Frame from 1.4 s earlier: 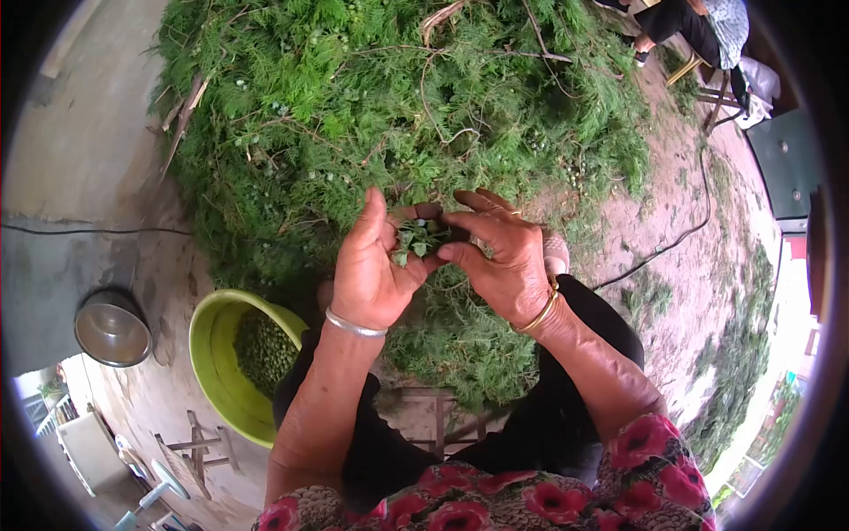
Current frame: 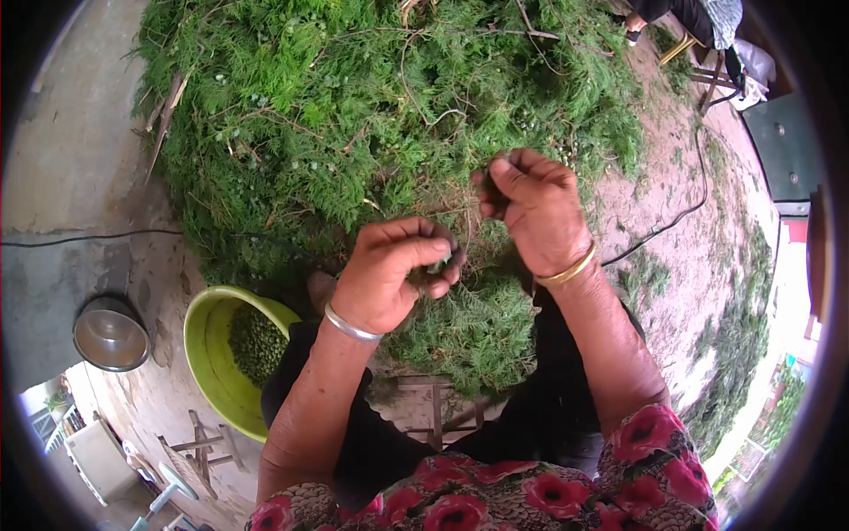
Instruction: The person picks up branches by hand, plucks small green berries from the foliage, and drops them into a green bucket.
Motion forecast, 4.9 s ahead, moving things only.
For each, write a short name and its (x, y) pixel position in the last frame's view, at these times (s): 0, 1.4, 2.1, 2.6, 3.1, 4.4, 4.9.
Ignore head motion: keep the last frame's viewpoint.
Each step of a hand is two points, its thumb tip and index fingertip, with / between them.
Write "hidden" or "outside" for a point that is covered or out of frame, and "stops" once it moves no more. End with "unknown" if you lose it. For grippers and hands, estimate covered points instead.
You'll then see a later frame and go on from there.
green cypress branch: (458, 259) (456, 263) (460, 259) (483, 205) (449, 232) outside outside
handful of green berries: (438, 263) (415, 244) hidden hidden hidden hidden hidden
left hand: (446, 248)/(457, 245) (393, 203)/(430, 212) (280, 292)/(267, 260) (418, 259)/(410, 269) (438, 264)/(430, 276) outside outside
right hand: (490, 171)/(477, 175) (499, 201)/(498, 187) (506, 228)/(518, 212) (511, 224)/(527, 219) (488, 266)/(496, 258) (501, 494)/(486, 500) (545, 510)/(530, 519)

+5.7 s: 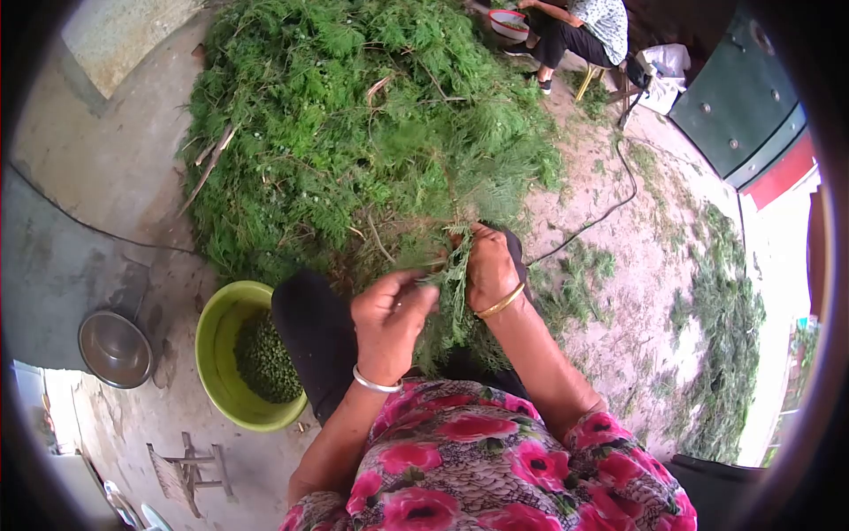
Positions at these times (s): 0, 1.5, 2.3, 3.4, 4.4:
green cypress branch: (448, 246) (443, 272) (411, 266) (339, 305) (721, 232)
left hand: (427, 287)/(429, 285) (360, 329)/(340, 286) (354, 277)/(362, 278) (383, 324)/(377, 343) (329, 294)/(339, 298)
right hand: (467, 227)/(449, 225) (508, 189)/(510, 201) (439, 253)/(437, 252) (350, 285)/(344, 239) (744, 267)/(734, 268)

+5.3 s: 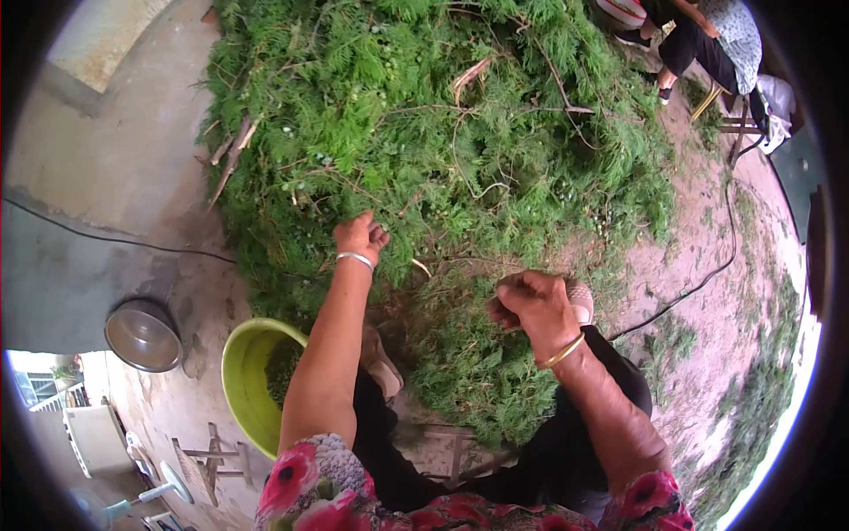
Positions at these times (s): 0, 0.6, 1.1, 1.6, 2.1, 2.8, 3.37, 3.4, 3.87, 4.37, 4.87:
forked cypress branch with berries: (325, 186) (325, 186) (325, 186) (371, 217) (547, 238) (522, 211) (420, 258) (422, 259) (452, 288) (466, 269) (452, 279)
left hand: (369, 210)/(369, 215) (381, 211)/(380, 209) (326, 195)/(314, 171) (405, 256)/(397, 258) (479, 299)/(470, 294) (448, 252)/(451, 250) (428, 265)/(442, 242) (431, 263)/(443, 241) (427, 284)/(443, 265) (405, 282)/(415, 265) (417, 306)/(433, 283)
right hand: (500, 289)/(494, 292) (505, 291)/(504, 298) (500, 296)/(506, 292) (487, 303)/(491, 304) (513, 263)/(503, 259) (514, 265)/(506, 275) (471, 316)/(486, 263) (480, 295)/(488, 253) (477, 309)/(478, 301) (500, 302)/(526, 286) (493, 301)/(513, 287)

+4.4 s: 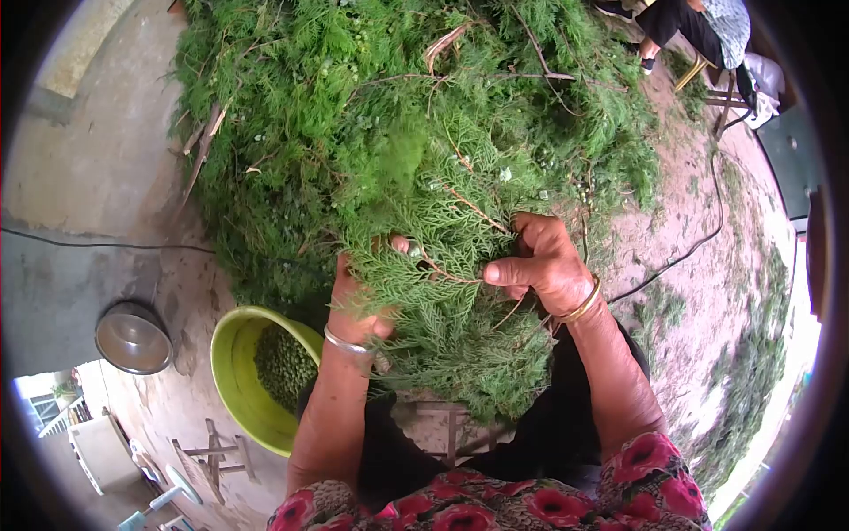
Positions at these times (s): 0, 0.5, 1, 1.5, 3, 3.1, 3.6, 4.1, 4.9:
forked cypress branch with berries: (444, 239) (435, 249) (451, 244) (479, 238) (489, 231) (489, 218) (479, 239) (469, 243) (445, 255)
handful of green berries: hidden hidden (394, 249) (355, 261) hidden hidden hidden hidden hidden
left hand: (382, 257)/(391, 238) (395, 282)/(411, 256) (398, 260)/(395, 242) (345, 221)/(364, 227) (330, 311)/(340, 290) (414, 268)/(420, 260) (462, 303)/(465, 264) (454, 298)/(456, 271) (393, 230)/(391, 229)
right hand: (483, 273)/(511, 255) (476, 273)/(497, 257) (476, 261)/(496, 253) (540, 203)/(531, 200) (514, 258)/(503, 232) (511, 253)/(501, 230) (505, 253)/(505, 236) (495, 260)/(501, 246) (479, 288)/(489, 279)

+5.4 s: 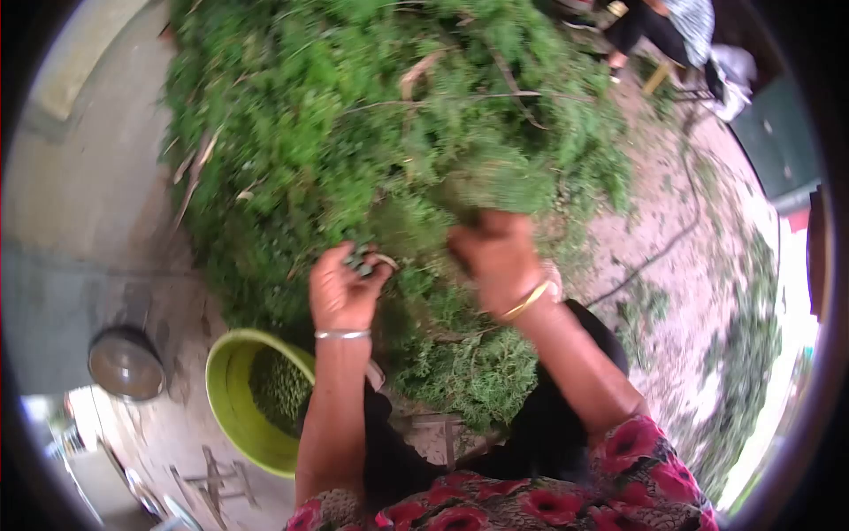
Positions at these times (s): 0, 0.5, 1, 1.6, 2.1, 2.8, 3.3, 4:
forked cypress branch with berries: (471, 206) (453, 205) (464, 190) (474, 177) (432, 241) (454, 246) (448, 255) (420, 223)
handful of green berries: (358, 262) (352, 259) (404, 264) (350, 254) (393, 256) (391, 288) (302, 326) (222, 360)
left hand: (345, 239)/(351, 239) (336, 237)/(350, 242) (396, 242)/(397, 249) (340, 226)/(344, 233) (413, 245)/(408, 239) (383, 252)/(400, 249) (439, 253)/(440, 256) (194, 342)/(214, 340)
right hand: (451, 254)/(451, 252) (410, 260)/(412, 221) (308, 335)/(269, 311) (478, 248)/(470, 225) (474, 280)/(467, 272) (467, 275)/(473, 269) (470, 285)/(463, 269) (463, 264)/(459, 262)

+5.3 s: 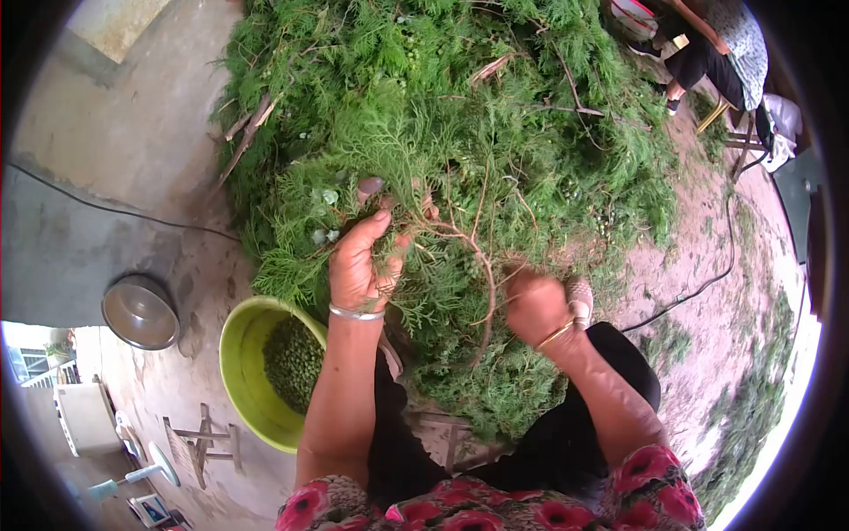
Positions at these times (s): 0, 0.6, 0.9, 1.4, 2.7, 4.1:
forked cypress branch with berries: (405, 219) (454, 244) (481, 248) (485, 227) (488, 238) (497, 232)
handful of green berries: hidden hidden hidden hidden (472, 279) (413, 242)
left hand: (384, 217)/(385, 184) (495, 301)/(504, 277) (521, 308)/(518, 275) (428, 256)/(425, 232) (476, 267)/(473, 262) (401, 226)/(416, 224)
right hand: (514, 291)/(511, 281) (499, 286)/(504, 266) (505, 277)/(495, 255) (513, 243)/(513, 235) (500, 281)/(501, 258) (508, 279)/(513, 240)

